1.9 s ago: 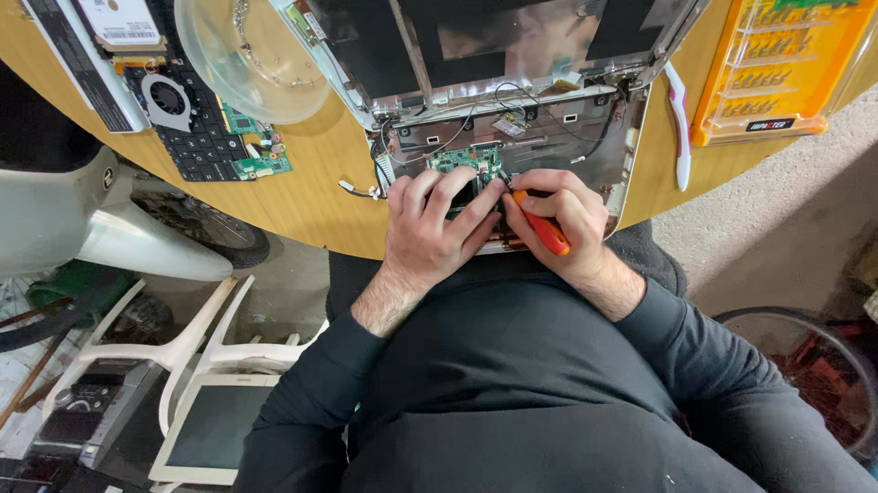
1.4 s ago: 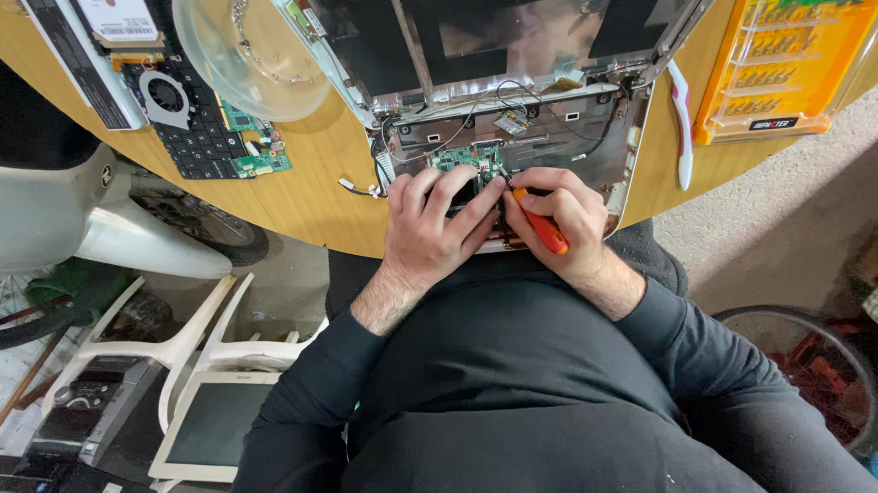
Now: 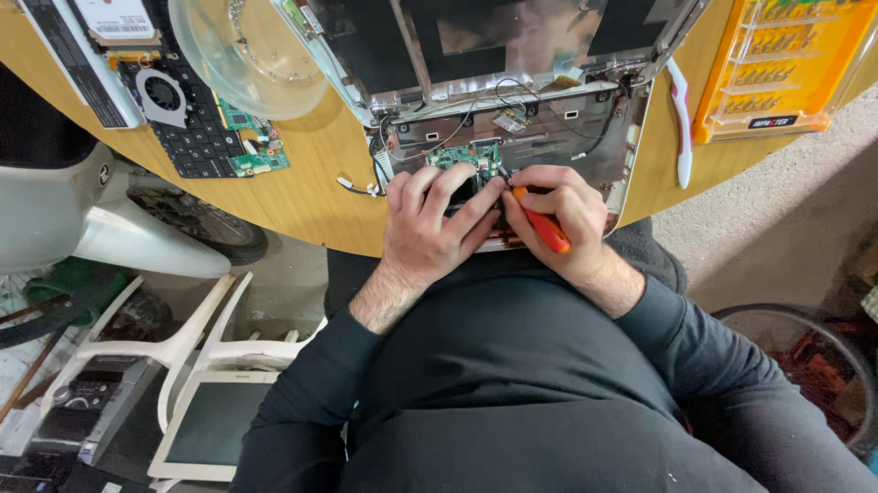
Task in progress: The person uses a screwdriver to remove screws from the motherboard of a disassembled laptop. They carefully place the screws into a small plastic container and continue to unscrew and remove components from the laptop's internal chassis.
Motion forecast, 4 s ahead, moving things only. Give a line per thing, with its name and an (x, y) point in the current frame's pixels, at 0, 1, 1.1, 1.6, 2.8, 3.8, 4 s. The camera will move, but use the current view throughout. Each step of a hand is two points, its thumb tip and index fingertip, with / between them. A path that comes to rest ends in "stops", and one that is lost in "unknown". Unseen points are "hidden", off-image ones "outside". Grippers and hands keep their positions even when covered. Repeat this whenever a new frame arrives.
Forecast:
orange-handled screwdriver: (538, 219) (533, 195) (534, 194) (558, 242) (552, 207) (567, 192) (565, 199)
left hand: (496, 204)/(502, 176) (492, 203)/(494, 179) (491, 202)/(494, 178) (474, 221)/(471, 191) (413, 212)/(410, 180) (399, 228)/(391, 207) (392, 228)/(393, 201)
right hand: (502, 195)/(525, 204) (506, 156)/(510, 161) (508, 156)/(514, 161) (528, 205)/(523, 202) (511, 214)/(502, 201) (521, 204)/(501, 194) (522, 210)/(499, 200)

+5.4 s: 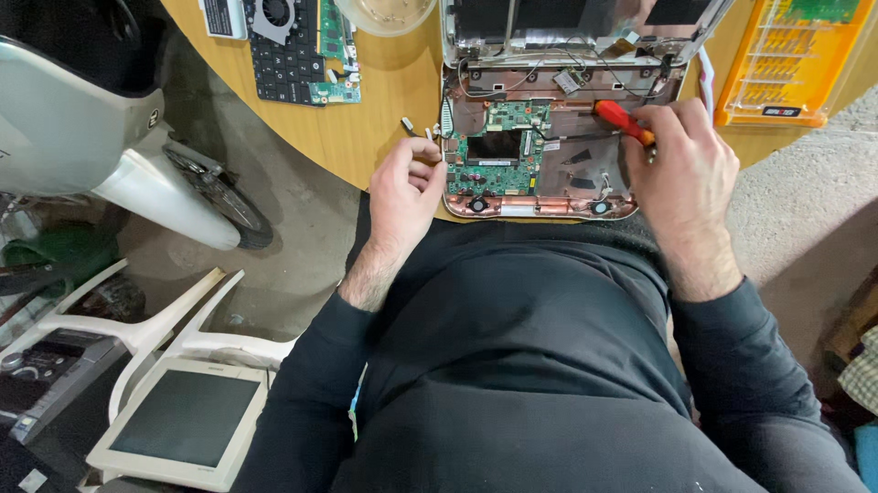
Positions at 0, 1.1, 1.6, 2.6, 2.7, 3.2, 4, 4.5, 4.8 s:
left hand: (441, 166)/(437, 154) (468, 195)/(489, 142) (467, 197)/(483, 155) (460, 194)/(472, 163) (452, 194)/(449, 169) (447, 188)/(433, 169) (447, 188)/(437, 171) (447, 188)/(433, 166) (443, 180)/(429, 156)
right hand: (629, 140)/(641, 119) (535, 186)/(550, 174) (537, 186)/(550, 172) (547, 184)/(545, 163) (539, 185)/(535, 160) (503, 192)/(471, 150) (524, 187)/(523, 157) (649, 199)/(649, 194) (627, 210)/(642, 201)

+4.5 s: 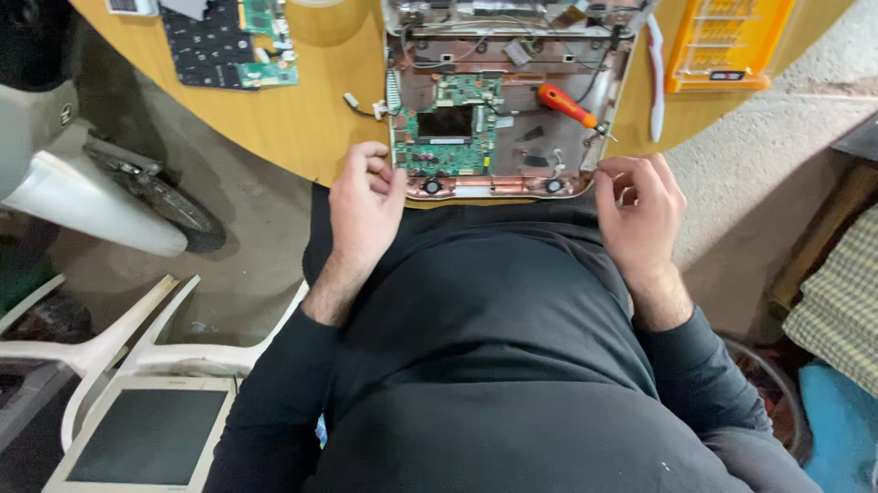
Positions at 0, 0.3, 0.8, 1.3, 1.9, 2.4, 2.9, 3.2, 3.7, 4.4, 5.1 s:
green laptop motherboard: (449, 127) (449, 127) (449, 127) (449, 127) (449, 127) (481, 118) (472, 121) (471, 121) (470, 121) (467, 124) (471, 149)
open silver laptop chassis: (505, 71) (505, 71) (521, 52) stops
left hand: (401, 174)/(384, 151) (396, 166)/(379, 141) (421, 164)/(410, 141) (435, 174)/(448, 103) (437, 176)/(452, 114) (430, 173)/(416, 129) (421, 166)/(402, 126) (420, 168)/(406, 131) (419, 173)/(409, 134) (418, 174)/(409, 138) (425, 178)/(418, 165)
right hand: (601, 172)/(601, 168) (581, 185)/(595, 175) (526, 180)/(524, 153) (529, 163)/(528, 152) (529, 159)/(531, 149) (479, 176)/(443, 131) (483, 152)/(447, 130) (477, 153)/(448, 132) (479, 146)/(451, 134) (492, 148)/(450, 134) (505, 195)/(458, 166)

